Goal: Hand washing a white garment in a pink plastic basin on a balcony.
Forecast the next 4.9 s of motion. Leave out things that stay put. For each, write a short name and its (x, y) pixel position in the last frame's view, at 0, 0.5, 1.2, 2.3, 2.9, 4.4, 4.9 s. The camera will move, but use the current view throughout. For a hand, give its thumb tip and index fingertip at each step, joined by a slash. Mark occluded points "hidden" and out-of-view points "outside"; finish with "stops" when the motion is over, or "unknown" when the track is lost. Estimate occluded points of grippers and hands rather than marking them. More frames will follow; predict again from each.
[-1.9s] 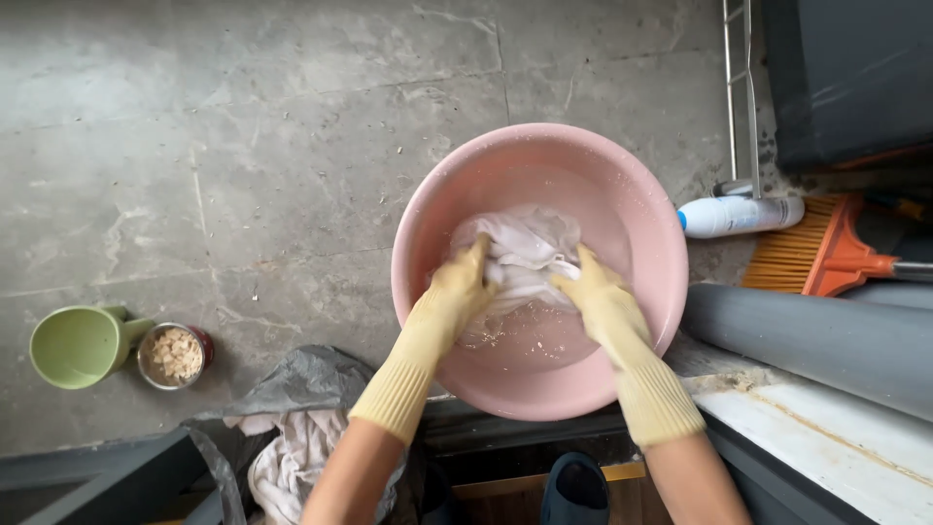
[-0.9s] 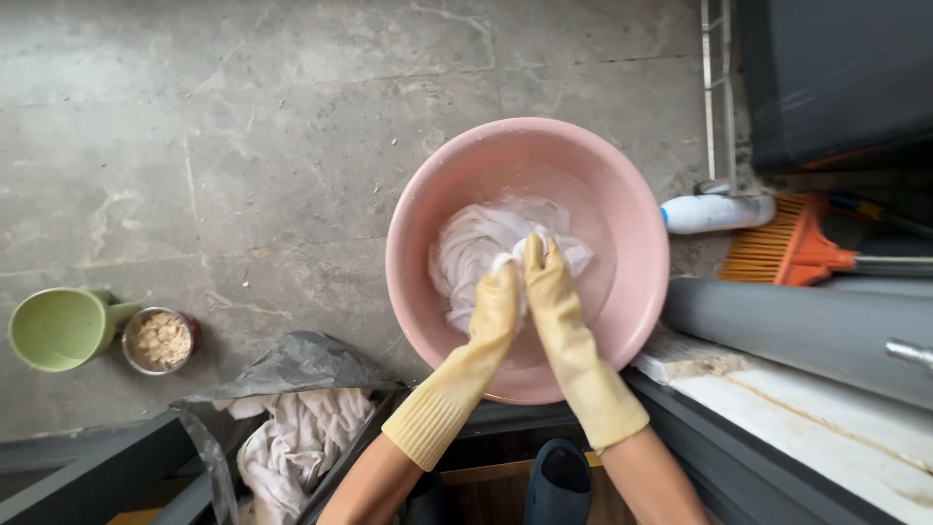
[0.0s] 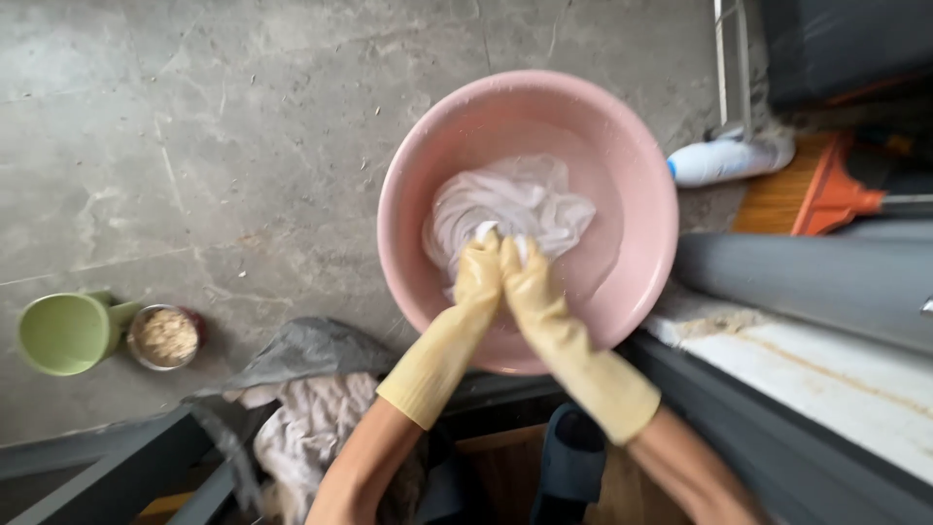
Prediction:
white garment: (510, 214) (516, 243) (522, 288) hidden (815, 123) hidden hidden
left hand: (495, 238)/(502, 255) (504, 233)/(509, 239) (428, 405)/(466, 298) unknown
right hand: (508, 246)/(512, 250) (568, 227)/(567, 222) (647, 256)/(644, 225) unknown

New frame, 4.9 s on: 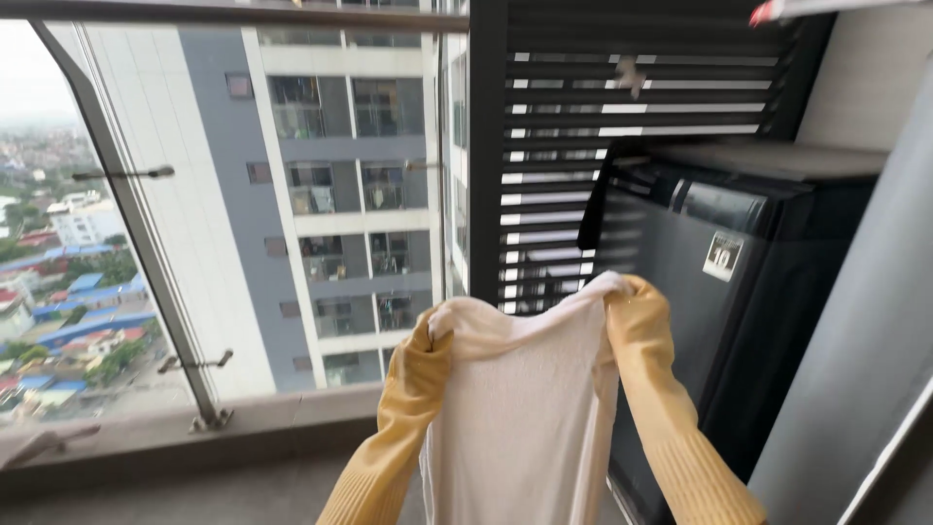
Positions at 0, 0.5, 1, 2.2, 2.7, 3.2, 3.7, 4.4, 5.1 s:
white garment: (520, 408) outside outside outside outside outside outside outside outside
left hand: (441, 325)/(440, 308) outside/(463, 516) outside outside outside outside outside outside outside
right hand: (609, 282)/(606, 285) (587, 514)/(587, 502) outside outside outside outside outside outside outside

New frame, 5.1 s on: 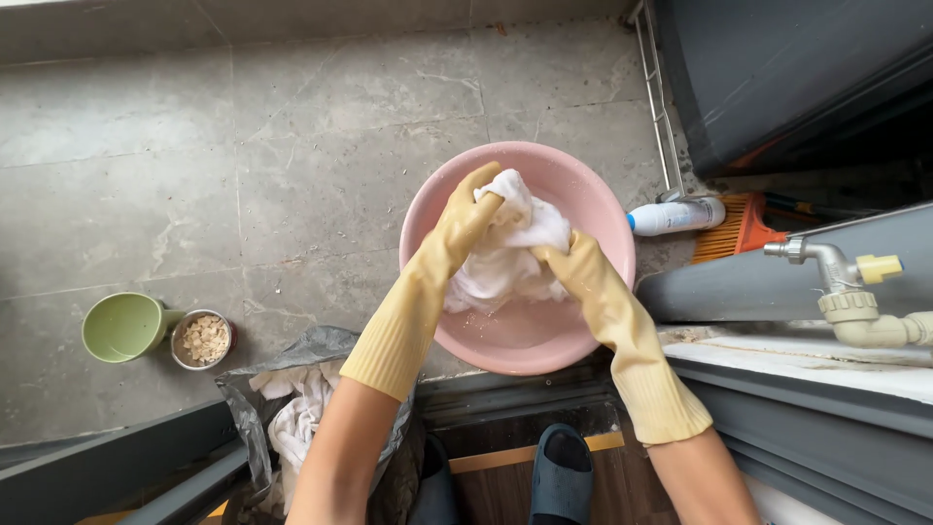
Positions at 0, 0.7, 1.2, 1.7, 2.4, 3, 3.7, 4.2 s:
white garment: (510, 245) (537, 242) (521, 269) (528, 274) (529, 267) (539, 271) (530, 270) (530, 282)
left hand: (498, 185)/(497, 166) (482, 256)/(497, 245) (493, 249)/(496, 240) (498, 268)/(505, 257) (485, 262)/(487, 241) (475, 272)/(493, 249) (467, 275)/(459, 257) (533, 276)/(532, 253)
right hand: (539, 245)/(534, 249) (597, 229)/(631, 198) (559, 295)/(570, 284) (539, 286)/(550, 275) (557, 281)/(568, 262) (614, 224)/(622, 225) (625, 221)/(647, 226) (568, 246)/(584, 238)

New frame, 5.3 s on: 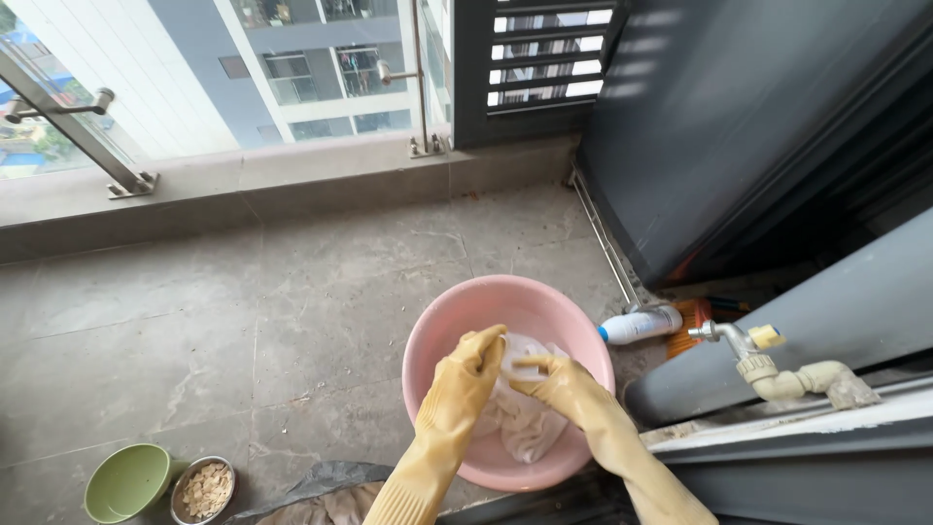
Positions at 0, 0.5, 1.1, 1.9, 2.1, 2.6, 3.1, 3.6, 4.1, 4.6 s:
white garment: (525, 391) (520, 364) (535, 330) (500, 362) (492, 341) (499, 337) (499, 343) (506, 348) (506, 344) (497, 348)
left hand: (498, 346)/(500, 329) (473, 375)/(484, 349) (433, 281)/(444, 274) (467, 351)/(457, 343) (447, 316)/(445, 317) (440, 285)/(455, 300) (498, 318)/(513, 324) (482, 320)/(494, 326) (484, 319)/(492, 332) (489, 335)/(502, 345)
right hand: (520, 372)/(518, 355) (585, 301)/(581, 300) (690, 270)/(681, 286) (503, 351)/(513, 343) (516, 333)/(523, 325) (540, 337)/(535, 336) (509, 308)/(509, 314) (504, 334)/(508, 339) (499, 344)/(500, 355) (515, 337)/(514, 344)

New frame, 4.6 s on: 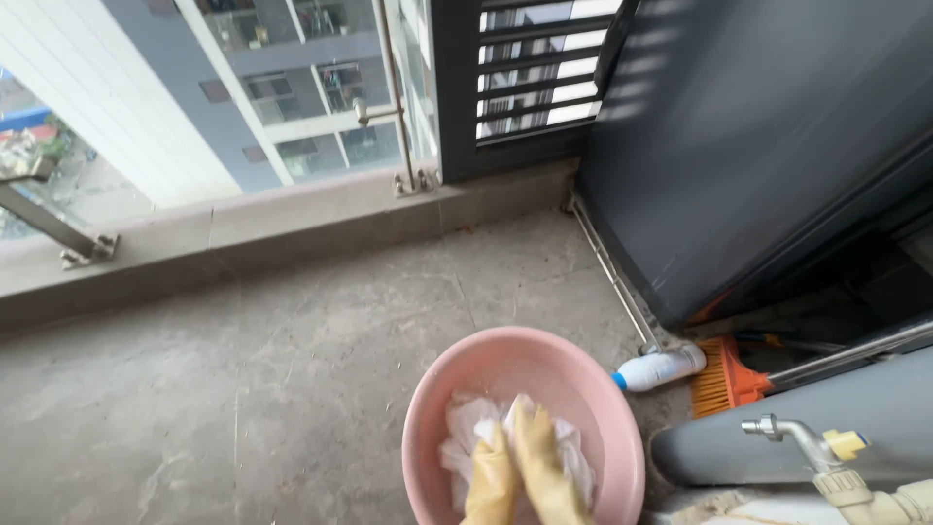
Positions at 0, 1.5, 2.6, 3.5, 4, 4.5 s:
white garment: (510, 433) (519, 437) (523, 452) (517, 422) (553, 406) (537, 460)
left hand: (499, 426)/(515, 433) (501, 423)/(505, 434) (505, 426)/(512, 442) (413, 370)/(429, 381) (401, 313)/(422, 335) (490, 407)/(483, 425)
right hand: (528, 415)/(529, 420) (515, 441)/(522, 439) (520, 439)/(528, 438) (636, 360)/(633, 370) (743, 293)/(709, 325) (580, 408)/(583, 405)

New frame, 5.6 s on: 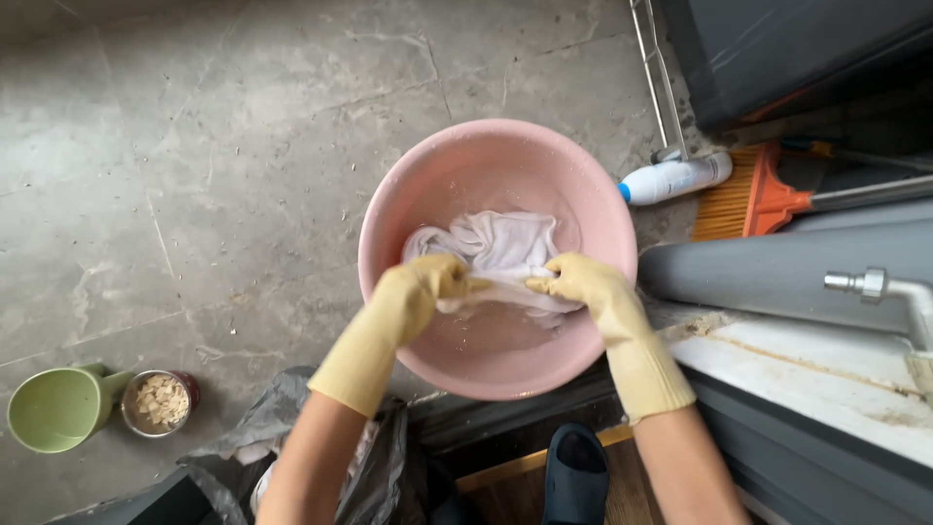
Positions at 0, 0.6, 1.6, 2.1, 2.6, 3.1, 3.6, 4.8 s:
white garment: (496, 262) (484, 252) (535, 282) (496, 292) (452, 362) (473, 317) (478, 345) (513, 368)
left hand: (459, 291)/(465, 293) (458, 293)/(448, 268) (474, 298)/(473, 270) (432, 289)/(444, 260) (442, 300)/(453, 281) (443, 295)/(448, 256) (468, 304)/(473, 277) (513, 345)/(516, 316)
right hand: (528, 288)/(535, 287) (532, 289)/(532, 262) (709, 217)/(689, 194) (603, 266)/(602, 237) (546, 263)/(546, 247) (553, 258)/(549, 259) (522, 303)/(528, 290) (542, 322)/(537, 302)

